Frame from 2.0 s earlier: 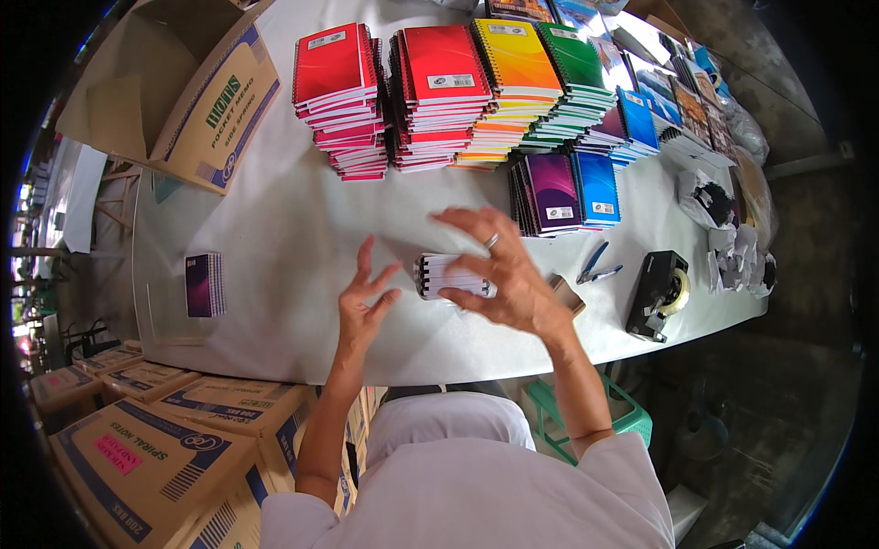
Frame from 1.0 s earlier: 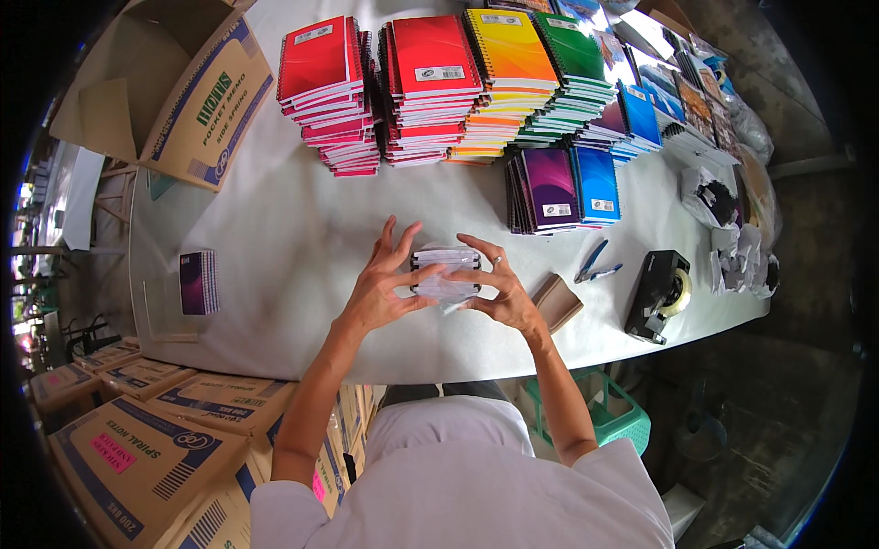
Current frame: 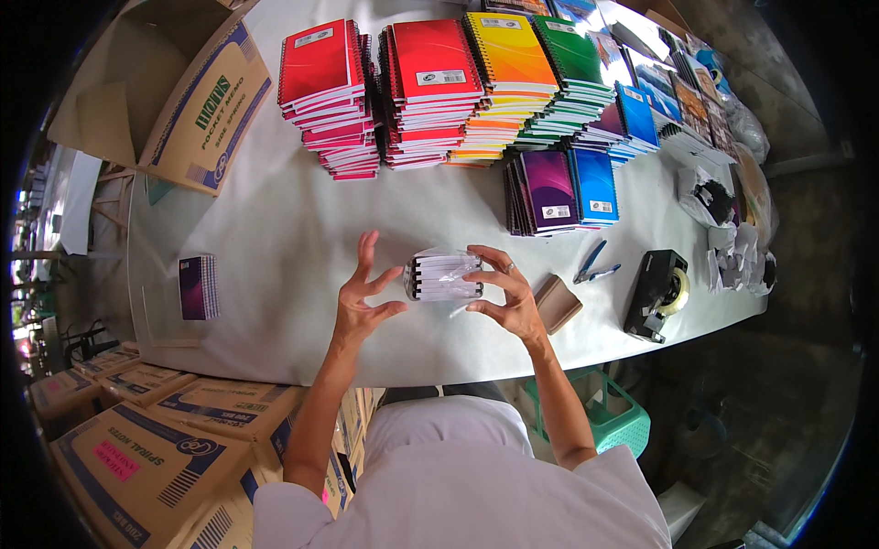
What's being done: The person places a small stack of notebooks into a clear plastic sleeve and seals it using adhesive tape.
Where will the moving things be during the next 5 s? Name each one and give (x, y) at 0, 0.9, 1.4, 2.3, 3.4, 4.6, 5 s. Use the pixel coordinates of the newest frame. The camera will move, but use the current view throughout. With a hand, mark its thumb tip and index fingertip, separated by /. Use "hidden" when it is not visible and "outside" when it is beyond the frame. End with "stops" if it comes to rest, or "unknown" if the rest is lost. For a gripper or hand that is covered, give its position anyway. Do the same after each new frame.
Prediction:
plastic-wrapped notebook bundle: (445, 276) (445, 272) (443, 276) (449, 279) (453, 280) (179, 281) (183, 284)
left hand: (408, 312)/(401, 275) (436, 277)/(445, 241) (424, 280)/(445, 264) (399, 289)/(442, 266) (433, 293)/(463, 244) (341, 393)/(330, 364) (346, 365)/(325, 331)
right hand: (465, 313)/(464, 279) (456, 283)/(458, 250) (455, 279)/(450, 262) (662, 327)/(653, 325) (449, 298)/(443, 314) (181, 271)/(203, 242) (307, 295)/(313, 289)

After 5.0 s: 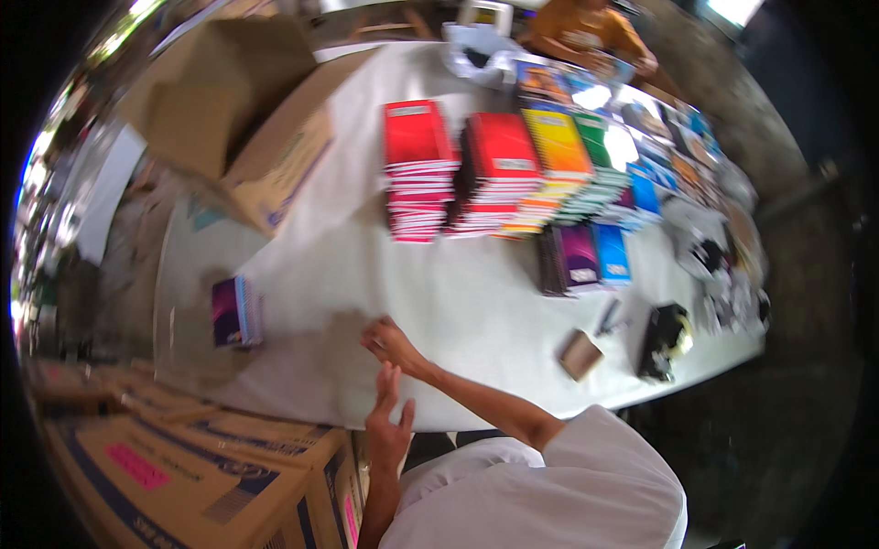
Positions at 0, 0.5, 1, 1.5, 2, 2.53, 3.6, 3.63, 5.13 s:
clear plastic sheets: (185, 336) (185, 336) (185, 336) (185, 336) (185, 336) (185, 336) (199, 324) (202, 317) (420, 314)
left hand: (409, 405)/(393, 371) (510, 334)/(516, 303) (505, 324)/(508, 296) (500, 336)/(493, 307) (508, 327)/(513, 301) (385, 310)/(367, 284) (198, 356)/(168, 355) (191, 349)/(160, 348) (406, 327)/(412, 317)
right hand: (362, 342)/(367, 338) (602, 427)/(600, 426) (747, 305)/(755, 309) (714, 289)/(722, 284) (715, 324)/(722, 314) (588, 380)/(588, 362) (383, 307)/(371, 304) (382, 306)/(370, 302) (427, 373)/(424, 307)

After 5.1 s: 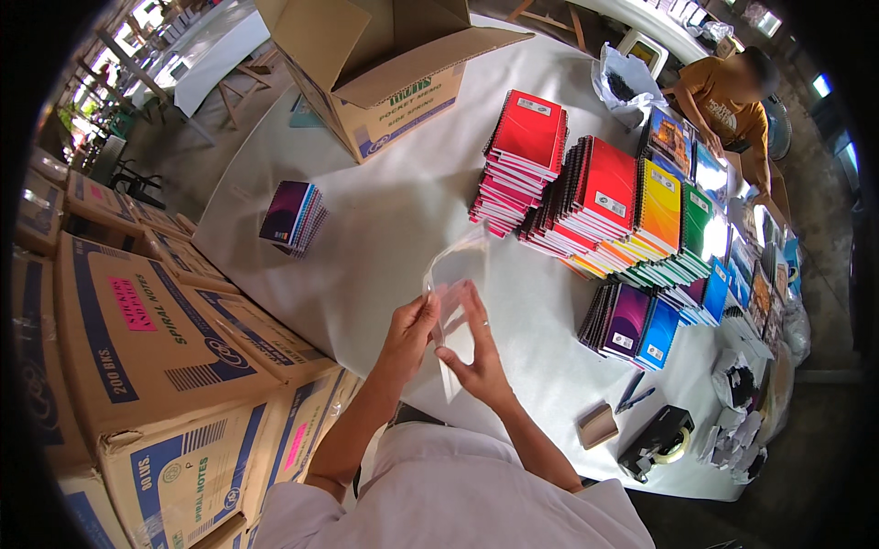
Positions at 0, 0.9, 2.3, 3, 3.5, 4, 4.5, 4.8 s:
clear plastic sheets: (456, 295) (494, 343) stops
purple spiral notebook: (626, 321) (626, 321) (605, 340) (583, 294) hidden hidden hidden hidden
blue spiral notebook: (658, 334) (658, 334) (648, 325) (573, 332) (590, 364) (597, 331) (591, 325) hidden
purple spiral notebook: hidden hidden (638, 304) (622, 314) (578, 355) (575, 324) (549, 355) (545, 347)
green spiral notebook: (695, 222) (695, 222) (695, 222) (695, 222) (695, 222) (716, 254) (568, 311) (557, 312)
yellow spiral notebook: (661, 205) (661, 205) (661, 205) (661, 205) (661, 205) (661, 205) (664, 205) (616, 276)
left hand: (437, 300)/(447, 294) (484, 319)/(486, 289) (608, 342)/(609, 328) (579, 330)/(575, 321) (550, 325)/(568, 335) (558, 287)/(577, 308) (563, 311)/(566, 300) (532, 269)/(563, 289)
right hand: (434, 350)/(461, 290) (555, 345)/(575, 331) (647, 339)/(660, 351) (615, 330)/(637, 338) (613, 324)/(614, 300) (734, 287)/(736, 275) (660, 244)/(661, 220) (627, 321)/(629, 300)

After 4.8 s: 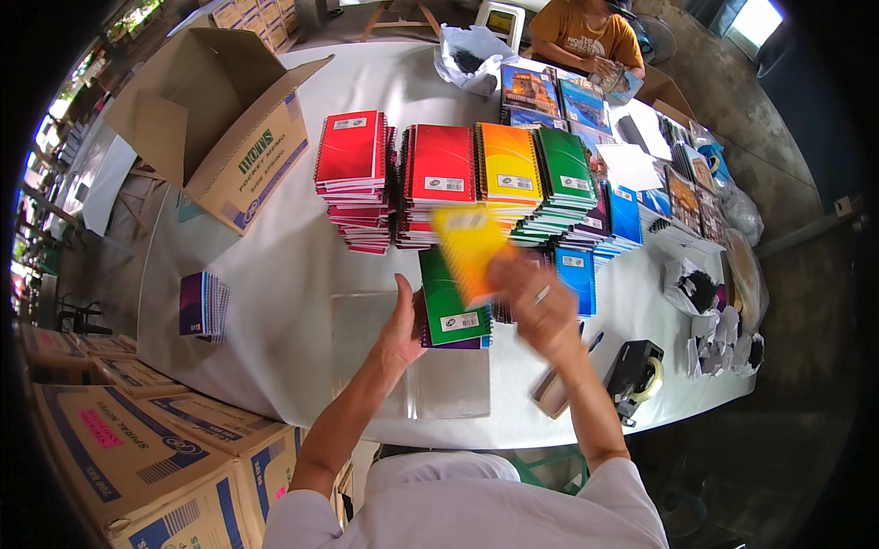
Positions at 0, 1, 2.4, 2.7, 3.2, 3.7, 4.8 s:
green spiral notebook: (452, 305) (428, 300) hidden hidden hidden hidden hidden
yellow spiral notebook: (472, 251) (351, 276) hidden hidden hidden hidden hidden
red spiral notebook: (442, 162) (384, 296) (459, 338) (477, 323) (481, 316) (493, 309) (477, 327)
crimson spiral notebook: (349, 147) (354, 142) (456, 314) (472, 322) (474, 311) (488, 299) (473, 316)
purple spiral notebook: (532, 284) (532, 284) (484, 344) (503, 337) (507, 324) (543, 343) (495, 298)
blue spiral notebook: (575, 280) (575, 280) (575, 280) (575, 282) (590, 286) (519, 333) (505, 348)
blue spiral notebook: (625, 213) (625, 213) (625, 213) (625, 213) (625, 213) (625, 213) (608, 327)
left hand: (407, 274)/(453, 280) (357, 277)/(388, 272) (449, 332)/(469, 332) (475, 330)/(485, 323) (478, 318)/(489, 311) (487, 321)/(500, 313) (466, 340)/(484, 328)
right hand: (512, 289)/(500, 269) (364, 187)/(353, 155) (526, 323)/(518, 315) (575, 292)/(597, 290) (597, 292)/(605, 296) (616, 246)/(638, 250) (600, 289)/(581, 276)

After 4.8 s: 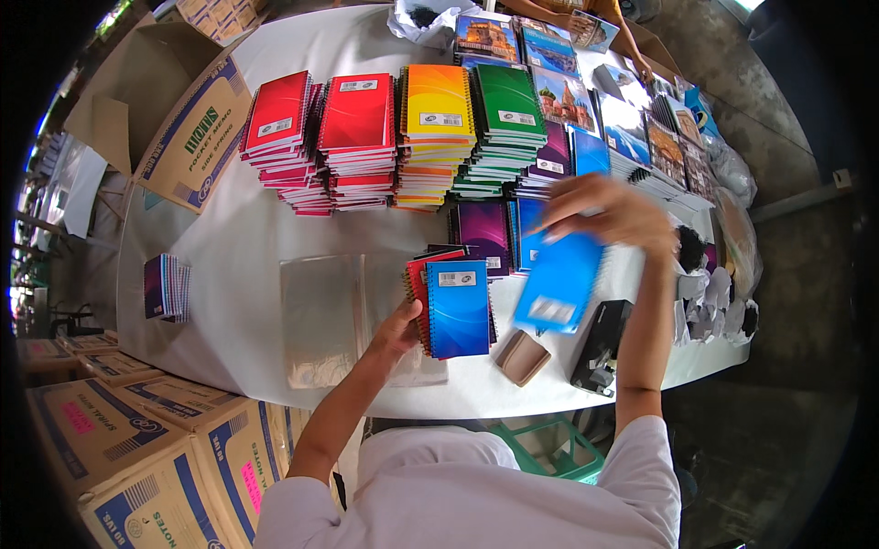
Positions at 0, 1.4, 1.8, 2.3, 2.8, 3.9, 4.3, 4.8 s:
clear plastic sheets: (360, 320) (360, 320) (360, 320) (360, 320) (360, 320) (357, 323) (353, 322) (340, 326)
blue spiral notebook: (560, 280) (379, 328) (367, 310) (363, 316) stops
left hand: (411, 301)/(437, 287) (360, 329)/(353, 294) (352, 309)/(348, 294) (340, 313)/(337, 299) (317, 326)/(318, 307) unknown
right hand: (551, 235)/(524, 221) (383, 332)/(398, 292) (375, 312)/(395, 299) (400, 314)/(416, 304) (444, 332)/(461, 330) (444, 328)/(459, 323) (449, 329)/(453, 322) (385, 331)/(386, 328)

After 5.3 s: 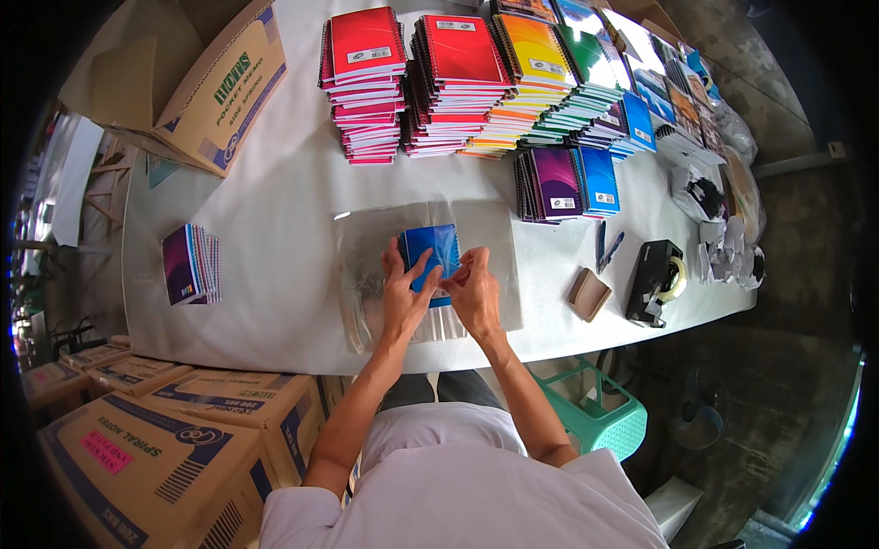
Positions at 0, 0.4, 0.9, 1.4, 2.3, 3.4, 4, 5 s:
left hand: (438, 271)/(427, 250) (434, 265)/(422, 241) (430, 267)/(410, 234) (428, 267)/(412, 233) (428, 270)/(404, 238) (431, 338)/(417, 304) (425, 272)/(399, 254) (428, 263)/(458, 253)
right hand: (443, 278)/(467, 260) (436, 281)/(463, 259) (511, 284)/(498, 275) (499, 357)/(479, 358) (460, 298)/(442, 285) (425, 285)/(429, 283) (426, 284)/(433, 282) (433, 285)/(434, 284)

